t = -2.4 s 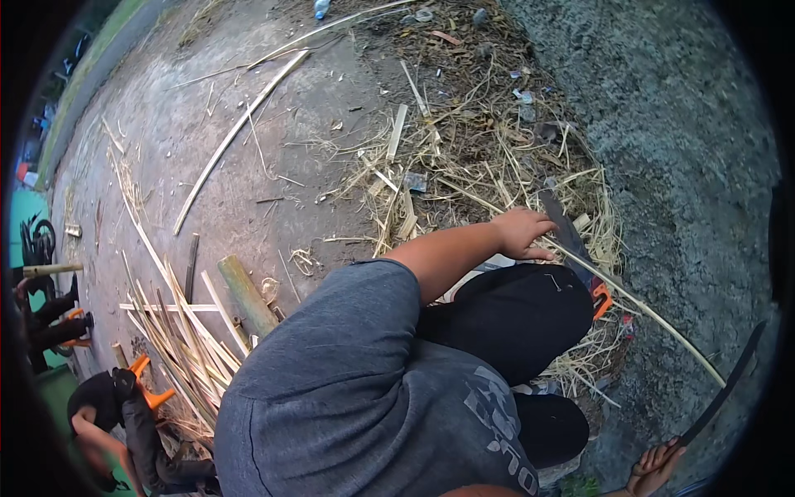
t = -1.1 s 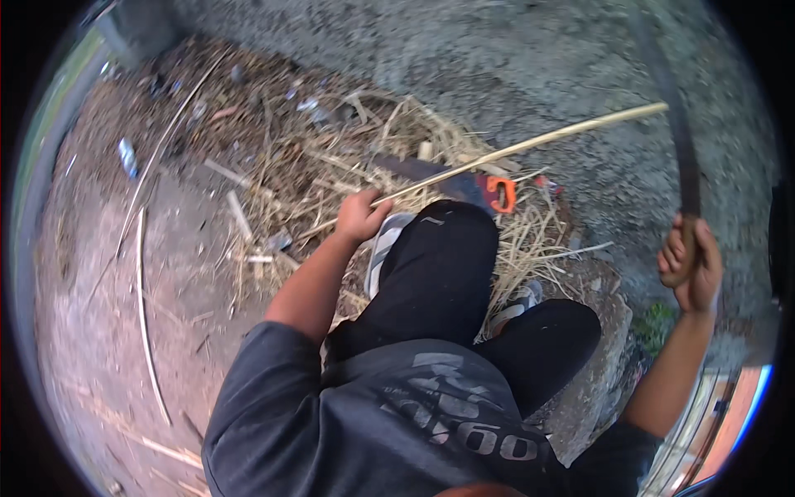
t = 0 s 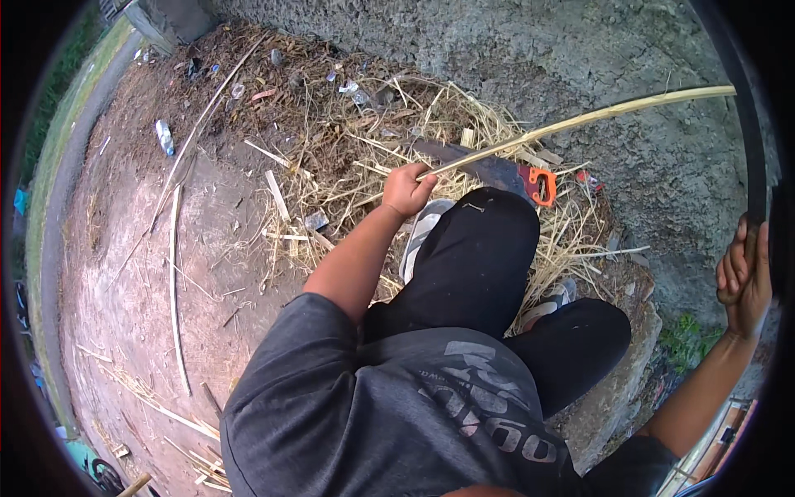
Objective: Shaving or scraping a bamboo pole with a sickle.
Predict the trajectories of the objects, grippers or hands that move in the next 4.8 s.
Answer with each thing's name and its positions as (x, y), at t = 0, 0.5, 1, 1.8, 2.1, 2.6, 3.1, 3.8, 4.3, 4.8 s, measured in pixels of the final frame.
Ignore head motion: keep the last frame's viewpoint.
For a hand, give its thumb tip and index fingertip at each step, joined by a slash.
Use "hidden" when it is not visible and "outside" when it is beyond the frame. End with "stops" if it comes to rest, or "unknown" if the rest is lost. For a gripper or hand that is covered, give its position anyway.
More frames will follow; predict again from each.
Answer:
long curved knife with wooden handle: (754, 147) (740, 177) (729, 200) (662, 194) (661, 200) (649, 201) (664, 217) (645, 205) stops
long flat bamboo strip: (512, 144) (526, 151) (525, 156) (510, 165) (500, 153) (503, 159) (505, 164) (500, 159) stops
left hand: (439, 168)/(428, 167) (442, 182)/(432, 179) (443, 180)/(428, 185) (457, 174)/(444, 178) (451, 161)/(430, 176) (474, 163)/(450, 174) stops
right hand: (759, 221)/(738, 214) (739, 239)/(730, 254) (740, 251)/(714, 267) (674, 228)/(649, 237) (671, 225)/(646, 237) (656, 218)/(634, 227) (669, 232)/(648, 237) (655, 223)/(631, 233) (641, 220)/(626, 227) (639, 230)/(632, 229)

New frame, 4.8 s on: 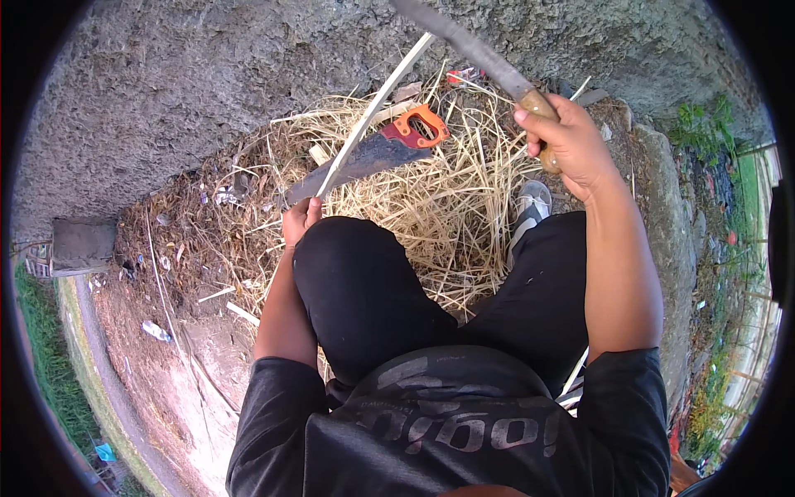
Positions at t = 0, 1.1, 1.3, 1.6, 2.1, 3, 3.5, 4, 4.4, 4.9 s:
long curved knife with wooden handle: (494, 67) (481, 71) (490, 72) (493, 74) (496, 76) (512, 47) (465, 71) (492, 46) (462, 61) (446, 94)
long flat bamboo strip: (345, 149) (318, 145) (318, 147) (316, 150) (314, 155) (315, 148) (312, 154) (314, 158) (314, 160) (321, 161)
left hand: (316, 193)/(317, 208) (296, 191)/(300, 206) (298, 191)/(301, 204) (297, 191)/(299, 205) (298, 192)/(300, 207) (299, 190)/(296, 201) (303, 189)/(275, 200) (306, 196)/(277, 211) (308, 198)/(279, 212) (312, 195)/(283, 212)
right hand: (512, 105)/(511, 106) (528, 90)/(506, 130) (537, 86)/(517, 126) (535, 85)/(516, 124) (538, 84)/(516, 123) (530, 83)/(523, 94) (494, 116)/(519, 103) (510, 97)/(528, 96) (538, 83)/(518, 117) (525, 90)/(512, 133)

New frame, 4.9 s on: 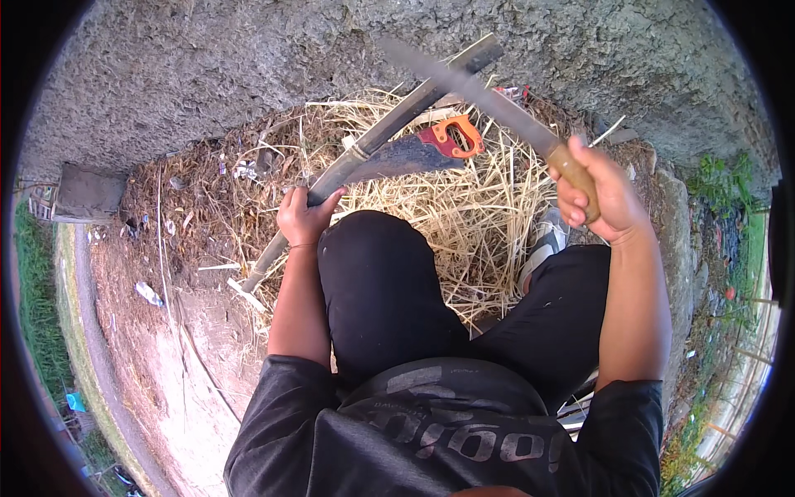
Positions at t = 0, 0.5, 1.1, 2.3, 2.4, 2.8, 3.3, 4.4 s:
long curved knife with wooden handle: (507, 112) (607, 67) (582, 62) (548, 54) (543, 48) (557, 48) hidden (577, 46)
long flat bamboo strip: (358, 153) (382, 170) (378, 179) (427, 198) (418, 205) (385, 205) (436, 137) (345, 210)
left hand: (342, 186)/(309, 197) (359, 198)/(325, 197) (348, 202)/(336, 167) (256, 193)/(246, 208) (257, 252)/(239, 242) (329, 333)/(320, 321) (338, 350)/(326, 342) (355, 190)/(327, 162)
right hand: (582, 125)/(562, 163) (569, 104)/(578, 110) (536, 107)/(554, 100) (509, 117)/(531, 95) (502, 116)/(524, 90) (508, 112)/(536, 93) (521, 80)/(529, 63) (516, 135)/(534, 117)

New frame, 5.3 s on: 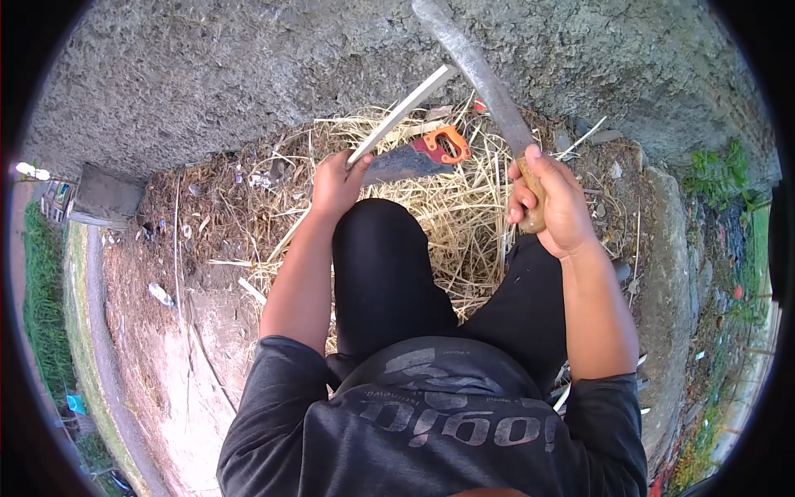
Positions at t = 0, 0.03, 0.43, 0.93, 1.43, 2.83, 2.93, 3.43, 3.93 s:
long curved knife with wooden handle: (496, 98) (495, 98) (526, 79) (503, 100) (492, 92) (491, 106) (487, 104) (510, 105) (598, 79)
long flat bamboo strip: (363, 149) (362, 149) (378, 132) (371, 149) (365, 152) stops
left hand: (370, 152)/(355, 155) (370, 153)/(355, 156) (392, 135)/(376, 140) (383, 154)/(371, 159) (365, 186)/(346, 180) (354, 191)/(345, 185) stops
right hand: (535, 143)/(514, 171) (534, 143)/(513, 171) (563, 124)/(533, 151) (542, 146)/(520, 177) (535, 133)/(515, 163) (517, 141)/(500, 171) (513, 143)/(500, 172) (541, 140)/(518, 167) (590, 123)/(559, 141)

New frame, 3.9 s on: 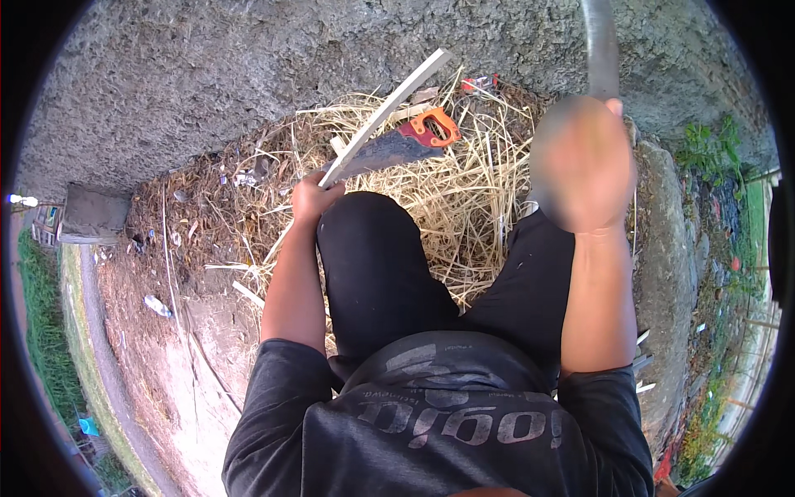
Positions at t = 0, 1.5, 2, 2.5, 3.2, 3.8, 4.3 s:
long curved knife with wooden handle: (601, 55) (482, 84) outside outside hidden outside (556, 31)
long flat bamboo strip: (353, 147) (352, 156) (310, 135) (301, 119) (290, 108) (334, 125) (379, 129)
left hand: (339, 183)/(329, 173) (341, 187)/(330, 177) (323, 145)/(312, 139) (303, 135)/(300, 128) (296, 135)/(296, 137) (328, 152)/(325, 152) (355, 166)/(347, 161)
right hand: (595, 101)/(561, 120) (521, 100)/(501, 137) (559, 6)/(533, 46) outside unknown

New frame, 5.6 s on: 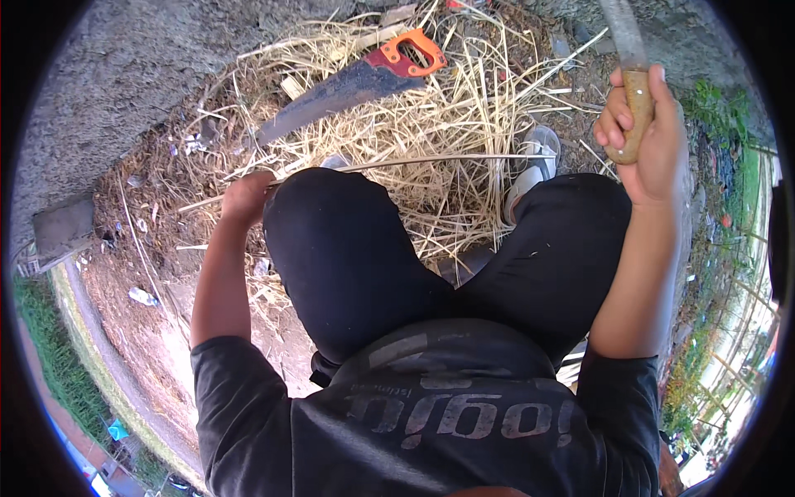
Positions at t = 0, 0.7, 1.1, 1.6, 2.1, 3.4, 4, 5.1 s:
long curved knife with wooden handle: (627, 40) (654, 67) (510, 8) outside outside (661, 90) (590, 51) (621, 52)
long flat bamboo strip: (363, 166) (325, 90) (412, 26) (437, 9) (472, 7) (467, 45) (530, 28) (546, 30)
left hand: (277, 183)/(269, 182) (248, 129)/(211, 142) (343, 75)/(317, 73) (336, 84)/(317, 77) (342, 88)/(321, 76) (347, 88)/(330, 66) (398, 100)/(375, 98) (405, 103)/(383, 99)
right hand: (656, 67)/(610, 74) (668, 126)/(641, 121) (560, 89)/(584, 70) (603, 55)/(617, 79) (607, 80)/(625, 86) (663, 117)/(663, 143) (622, 136)/(640, 140) (644, 138)/(659, 145)

